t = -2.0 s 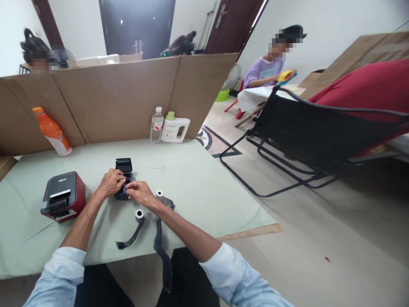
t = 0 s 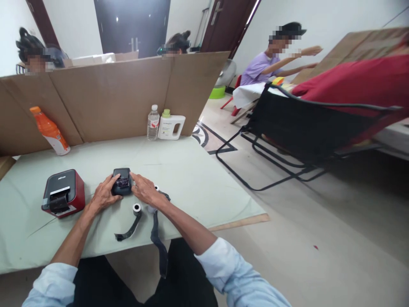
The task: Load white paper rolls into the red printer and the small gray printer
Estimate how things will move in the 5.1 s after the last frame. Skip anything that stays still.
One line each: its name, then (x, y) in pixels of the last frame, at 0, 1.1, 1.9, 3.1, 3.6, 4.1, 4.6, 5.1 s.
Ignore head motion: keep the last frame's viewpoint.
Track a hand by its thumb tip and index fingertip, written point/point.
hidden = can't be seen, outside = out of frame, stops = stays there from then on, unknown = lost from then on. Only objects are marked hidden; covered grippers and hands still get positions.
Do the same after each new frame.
small gray printer: (121, 182) (153, 172) stops
red and black printer: (63, 193) (63, 193) (63, 193) (61, 197) (104, 181) (115, 181) stops
white paper roll with short black tail: (157, 188) (157, 188) (153, 192) (148, 200) stops
left hand: (120, 197)/(120, 175) (150, 185)/(150, 164) (138, 212)/(142, 206) (55, 203)/(57, 200) (105, 187)/(102, 180) (112, 197)/(107, 177) (108, 195)/(107, 184) (109, 194)/(108, 185)

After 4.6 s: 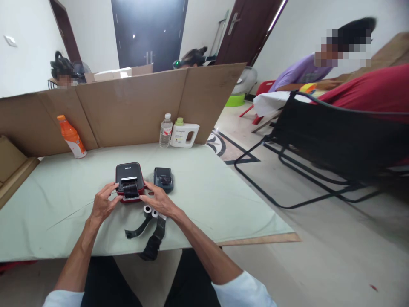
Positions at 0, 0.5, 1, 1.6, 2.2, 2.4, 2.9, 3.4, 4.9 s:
white paper roll with curled black tail: (148, 211) (148, 211) (148, 211) (148, 211) (148, 211) (148, 211) hidden hidden (129, 209)
white paper roll with short black tail: (160, 202) (160, 202) (160, 202) (160, 202) (160, 202) (160, 202) hidden hidden (143, 201)
paper roll with wavy black tail: hidden hidden (130, 186) (132, 188) (129, 171) (130, 167) (177, 194) (175, 201) (150, 206)
left hand: (121, 195)/(120, 185) (121, 195)/(121, 186) (122, 193)/(121, 184) (122, 191)/(127, 181) (130, 178)/(131, 175) (129, 174)/(131, 173) (174, 194)/(182, 195) (170, 198)/(176, 193) (130, 214)/(136, 205)
right hand: (140, 197)/(137, 181) (140, 196)/(136, 183) (140, 195)/(136, 182) (141, 194)/(139, 176) (130, 166)/(125, 168) (133, 161)/(129, 166) (212, 206)/(207, 209) (195, 211)/(189, 197) (148, 207)/(147, 205)

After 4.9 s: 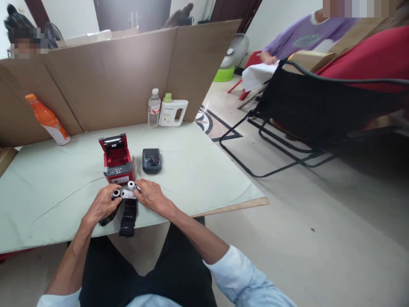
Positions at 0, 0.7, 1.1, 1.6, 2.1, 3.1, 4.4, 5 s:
white paper roll with long wide black tail: (128, 194) (127, 193) (122, 182) (124, 184) (124, 181) (126, 191) (128, 183) (125, 187)
left hand: (119, 199)/(124, 189) (118, 196)/(126, 191) (112, 187)/(120, 180) (123, 191)/(121, 186) (124, 192)/(126, 176) (118, 196)/(142, 178) (129, 199)/(136, 165) (125, 202)/(136, 171)
right hand: (136, 190)/(135, 188) (132, 189)/(134, 186) (128, 184)/(127, 172) (123, 195)/(124, 175) (130, 185)/(127, 172) (125, 185)/(126, 188) (133, 176)/(135, 193) (130, 182)/(136, 194)

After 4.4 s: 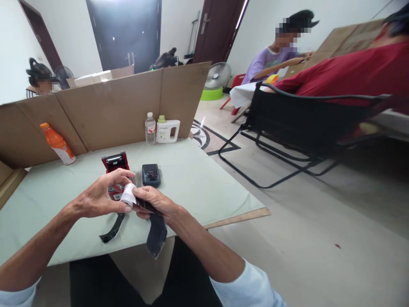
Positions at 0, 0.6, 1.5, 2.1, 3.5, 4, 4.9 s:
red and black printer: (117, 171) (117, 171) (117, 171) (117, 171) (117, 171) (117, 171) (110, 176)
white paper roll with long wide black tail: (128, 195) (126, 199) (128, 201) (130, 199) (120, 189) (118, 174) (118, 180)
left hand: (130, 210)/(136, 180) (126, 213)/(136, 185) (122, 210)/(141, 193) (133, 216)/(136, 181) (113, 195)/(120, 188) (110, 176)/(117, 172) (107, 170)/(103, 156)
right hand: (132, 189)/(135, 205) (130, 194)/(137, 206) (130, 199)/(135, 209) (134, 199)/(136, 208) (120, 200)/(119, 198) (118, 199)/(115, 196) (114, 208)/(112, 204)

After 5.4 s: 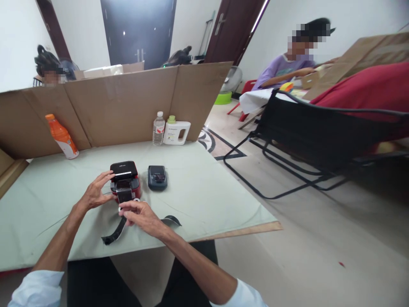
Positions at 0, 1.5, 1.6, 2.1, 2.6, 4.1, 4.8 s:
red and black printer: (126, 182) (124, 182) (124, 182) (124, 182) (124, 183) (90, 184) (85, 188)
left hand: (115, 193)/(117, 176) (119, 197)/(115, 176) (120, 198)/(117, 176) (120, 196)/(117, 177) (120, 197)/(117, 177) (89, 202)/(86, 180) (82, 204)/(85, 184)
right hand: (122, 215)/(117, 208) (130, 200)/(131, 174) (130, 201)/(131, 174) (131, 202)/(132, 174) (130, 203)/(133, 173) (95, 204)/(96, 176) (146, 163)/(144, 159)

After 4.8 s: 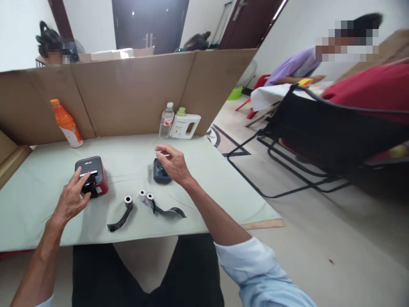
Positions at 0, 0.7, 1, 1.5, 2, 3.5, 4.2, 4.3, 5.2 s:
small gray printer: (161, 172) (163, 167) (162, 167) (136, 171) (131, 174) stops
left hand: (87, 191)/(90, 173) (128, 176)/(129, 162) (154, 178)/(160, 171) (128, 181)/(133, 172) (115, 183)/(119, 172) (128, 170)/(128, 170) (131, 185)/(129, 166) (131, 185)/(129, 166) (133, 187)/(130, 165)
right hand: (155, 153)/(152, 149) (170, 168)/(168, 162) (168, 169)/(166, 164) (142, 174)/(139, 169) (139, 183)/(136, 169) (139, 178)/(135, 168) (136, 169)/(135, 170) (136, 171)/(135, 171) (136, 178)/(139, 169)

